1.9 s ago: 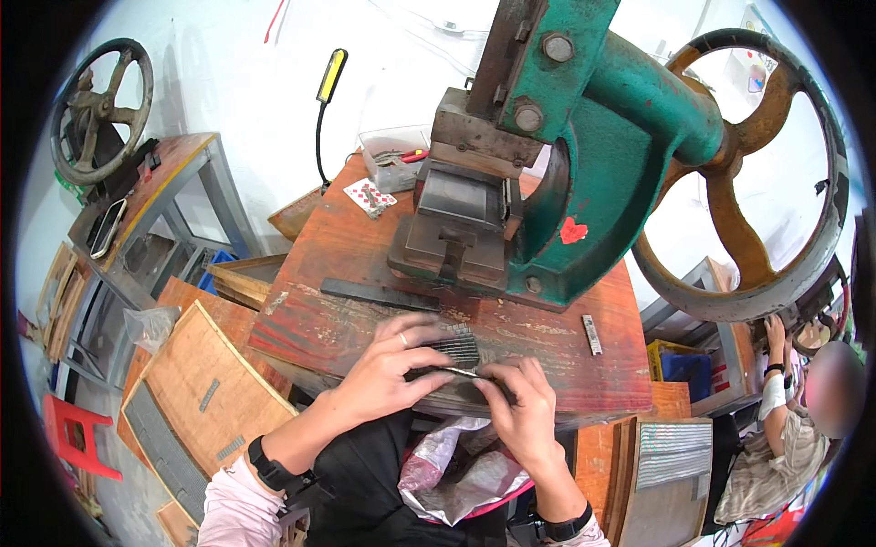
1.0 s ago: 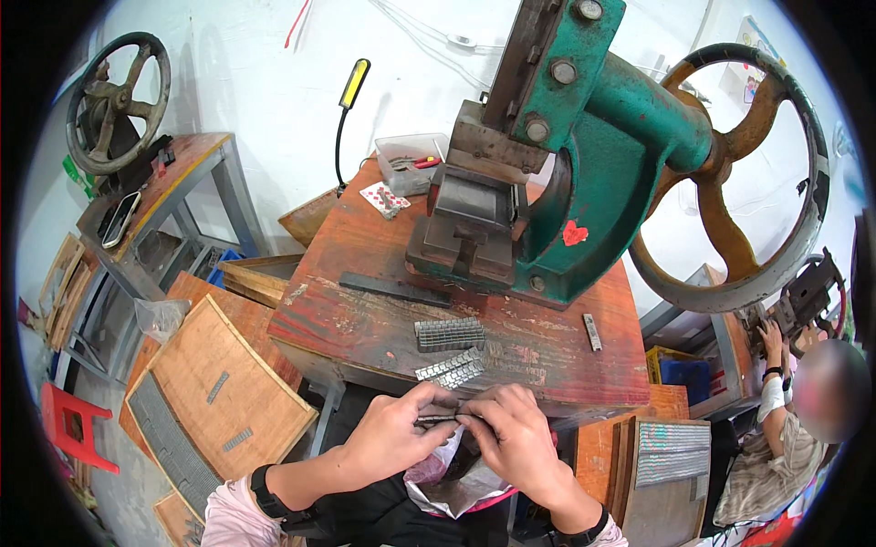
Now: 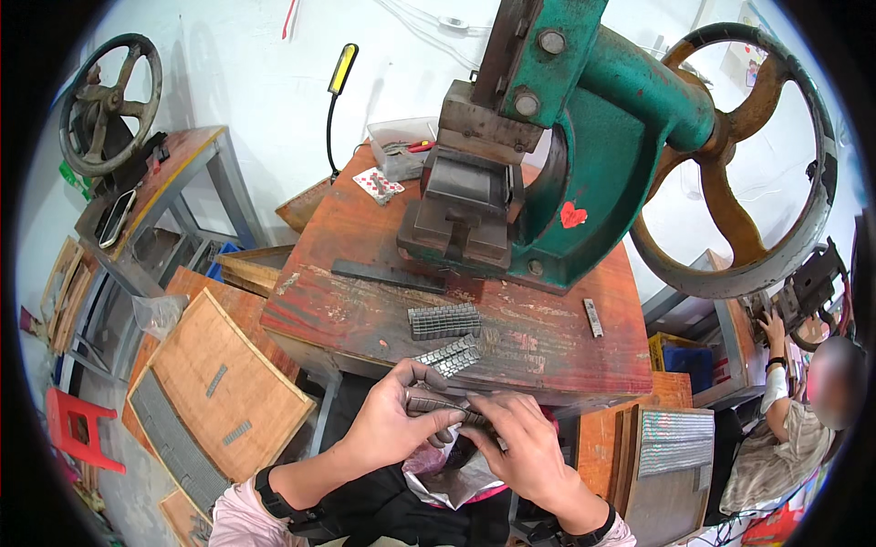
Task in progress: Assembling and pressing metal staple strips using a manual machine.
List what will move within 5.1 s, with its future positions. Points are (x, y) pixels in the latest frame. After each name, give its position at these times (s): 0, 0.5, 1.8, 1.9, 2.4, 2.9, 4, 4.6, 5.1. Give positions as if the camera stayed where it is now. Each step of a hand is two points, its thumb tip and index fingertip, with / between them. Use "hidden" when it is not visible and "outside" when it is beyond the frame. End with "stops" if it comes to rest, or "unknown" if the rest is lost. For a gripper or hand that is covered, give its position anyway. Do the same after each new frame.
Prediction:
stack of metal strips: (443, 320) (443, 320) (443, 320) (443, 320) (443, 320) (449, 317) (446, 326) (456, 231) (475, 169)
small bunch of metal strips: (445, 406) (441, 413) (455, 369) (454, 363) (451, 375) (445, 351) hidden hidden hidden
left hand: (456, 414)/(440, 383) (455, 424)/(446, 390) (430, 365)/(433, 350) (430, 361)/(432, 347) (430, 352)/(431, 338) (434, 336)/(430, 319) (437, 355)/(443, 305) (429, 262)/(414, 168) (441, 174)/(416, 110)
right hand: (470, 431)/(473, 398) (473, 424)/(476, 411) (481, 378)/(478, 364) (476, 369)/(472, 350) (483, 379)/(477, 361) (473, 356)/(473, 338) (457, 334)/(465, 297) (471, 270)/(530, 198) (498, 190)/(540, 153)

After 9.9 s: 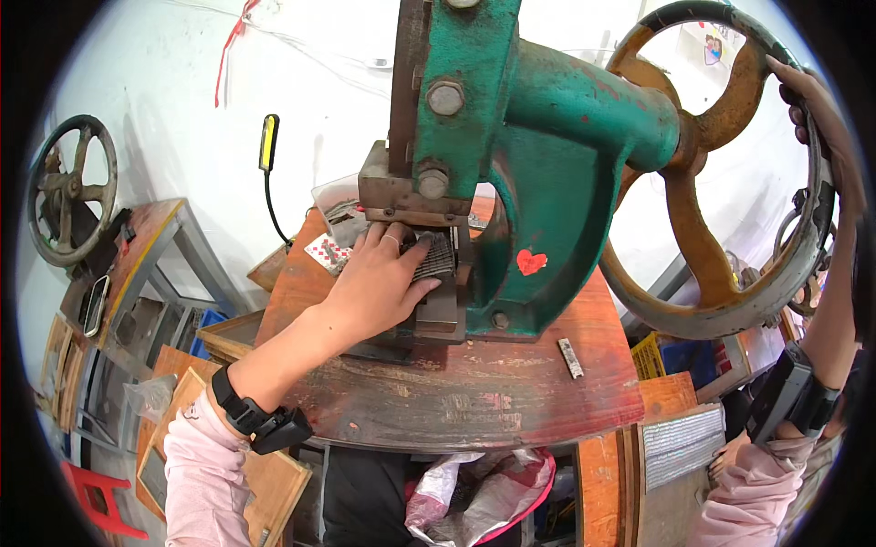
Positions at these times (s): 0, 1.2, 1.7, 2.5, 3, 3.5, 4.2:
stack of metal strips: (430, 256) (415, 407) (420, 412) stops
rusty spoked press handwheel: (704, 161) (686, 181) (661, 179) stops
left hand: (431, 280)/(424, 242) (422, 432)/(424, 391) (430, 434)/(425, 394) (442, 437)/(430, 391) stops
right hand: (772, 65)/(778, 89) (718, 207)/(756, 176) (437, 358)/(434, 343) (467, 378)/(472, 373) (461, 428)/(455, 415) (458, 427)/(450, 412) (457, 428)/(447, 413)

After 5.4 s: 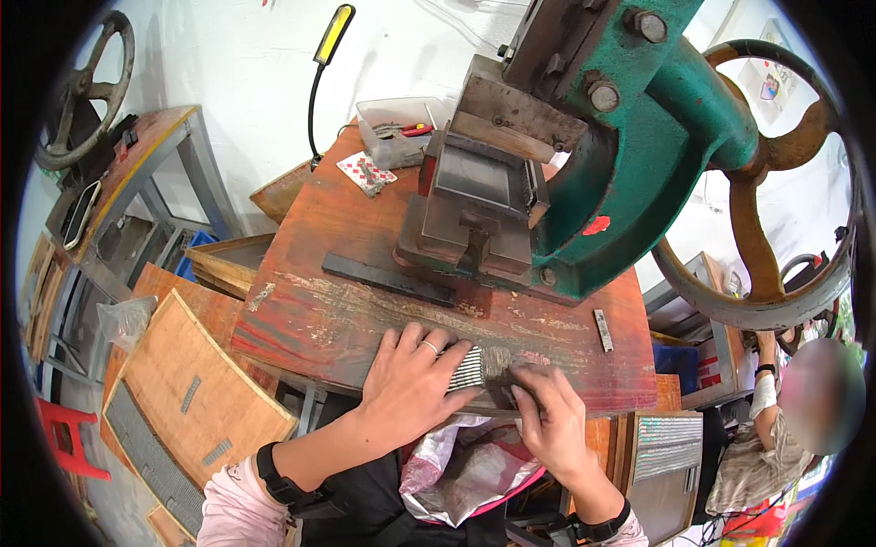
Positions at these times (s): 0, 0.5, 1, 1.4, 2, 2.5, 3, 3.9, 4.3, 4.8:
stack of metal strips: (464, 369) (462, 371) (464, 366) (438, 355) (438, 355) (438, 355) (452, 354) (451, 364) (454, 359) (446, 371)
single metal strip: hidden hidden (498, 364) (533, 424) outside hidden hidden hidden hidden hidden
left hand: (472, 391)/(464, 344) (471, 395)/(463, 338) (477, 391)/(463, 327) (494, 436)/(503, 394) outside (143, 496)/(134, 485) (439, 393)/(438, 344) (435, 386)/(441, 338) (438, 383)/(444, 340) (437, 395)/(431, 329)
right hand: (516, 393)/(512, 373) (491, 373)/(484, 360) (528, 368)/(527, 360) (560, 419)/(555, 418) (472, 428)/(467, 405) (496, 403)/(498, 383) (502, 384)/(511, 346) (474, 342)/(465, 327) (496, 331)/(478, 321) (476, 362)/(470, 347)

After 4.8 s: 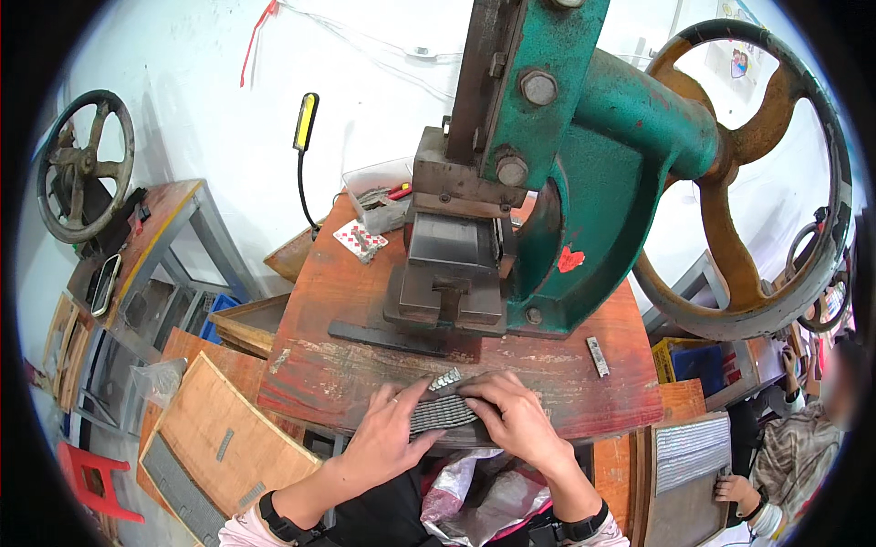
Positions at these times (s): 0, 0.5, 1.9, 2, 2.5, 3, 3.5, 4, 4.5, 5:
left hand: (439, 434)/(426, 378) (439, 435)/(426, 381) (441, 434)/(426, 383) (441, 434)/(426, 384) (441, 434)/(426, 387) (441, 434)/(426, 387) (442, 433)/(431, 395) (441, 429)/(427, 385) (445, 429)/(440, 382) (435, 438)/(427, 384)
right hand: (471, 402)/(464, 390) (475, 397)/(473, 387) (479, 386)/(477, 375) (476, 388)/(475, 380) (481, 381)/(478, 369) (479, 393)/(465, 380) (477, 385)/(467, 368) (473, 391)/(471, 378) (512, 370)/(482, 361) (451, 416)/(454, 370)

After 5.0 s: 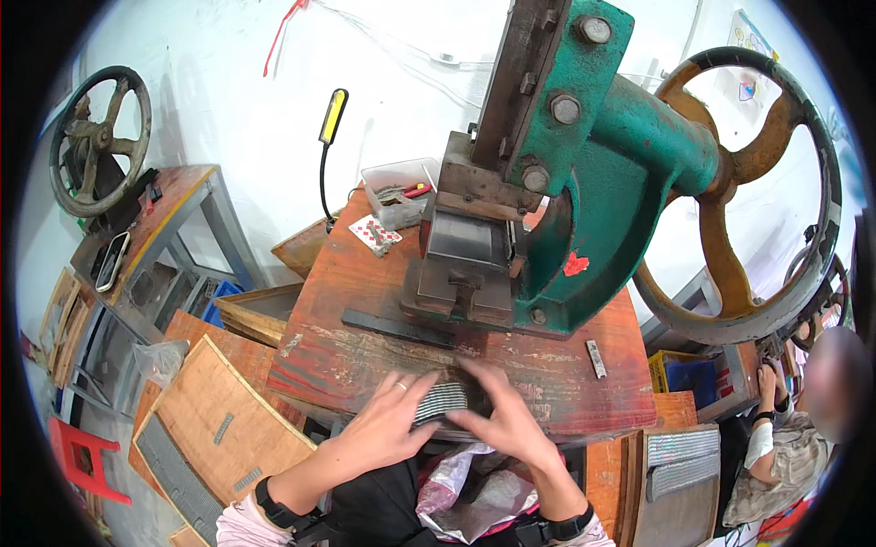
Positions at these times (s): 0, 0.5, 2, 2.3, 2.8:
stack of metal strips: (441, 401) (454, 296) (469, 221) (469, 221) hidden
flat dark metal bar: (398, 328) (398, 328) (466, 234) (456, 237) (442, 231)
left hand: (438, 427)/(434, 373) (436, 321)/(413, 236) (442, 240)/(427, 215) (443, 243)/(427, 214) (447, 234)/(379, 218)
right hand: (456, 405)/(461, 361) (477, 326)/(530, 250) (781, 219)/(802, 178) (789, 110)/(801, 124) (763, 284)/(797, 286)

